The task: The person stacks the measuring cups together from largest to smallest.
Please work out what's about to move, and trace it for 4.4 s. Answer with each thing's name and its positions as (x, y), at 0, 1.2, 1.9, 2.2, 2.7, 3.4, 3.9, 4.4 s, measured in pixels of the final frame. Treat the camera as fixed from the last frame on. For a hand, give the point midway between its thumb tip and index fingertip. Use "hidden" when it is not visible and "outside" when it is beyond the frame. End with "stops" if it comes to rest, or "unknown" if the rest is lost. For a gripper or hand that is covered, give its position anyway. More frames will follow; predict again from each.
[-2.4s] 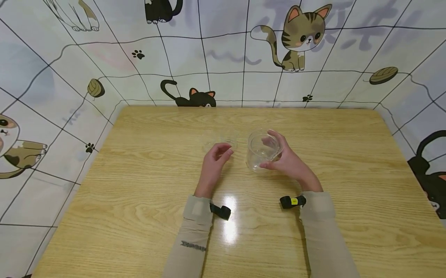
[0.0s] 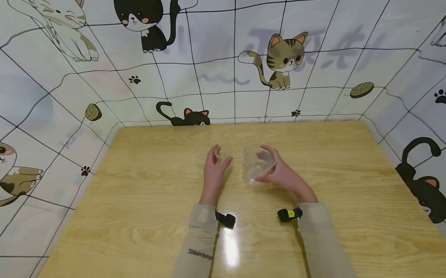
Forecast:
left hand: (227, 150) (233, 154) (232, 158) (234, 159) (237, 159) (234, 156) stops

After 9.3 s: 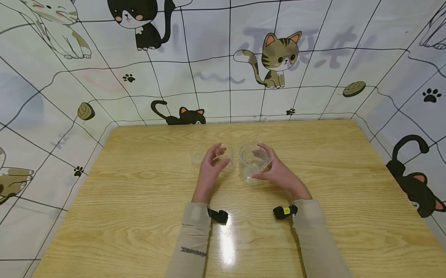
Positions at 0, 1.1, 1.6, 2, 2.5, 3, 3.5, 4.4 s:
medium clear plastic measuring cup: (224, 158) (223, 156) (223, 152) (224, 149) (226, 148) (228, 146) (231, 146) (235, 147)
left hand: (228, 150) (225, 148) (224, 144) (226, 143) (227, 143) (230, 142) (233, 142) (237, 143)

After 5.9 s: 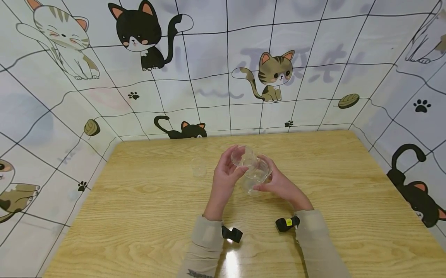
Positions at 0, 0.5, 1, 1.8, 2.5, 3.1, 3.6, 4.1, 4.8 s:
medium clear plastic measuring cup: (242, 158) (246, 160) (247, 161) (248, 162) (249, 163) stops
left hand: (245, 157) (249, 158) (250, 159) (250, 160) (251, 161) (252, 162) stops

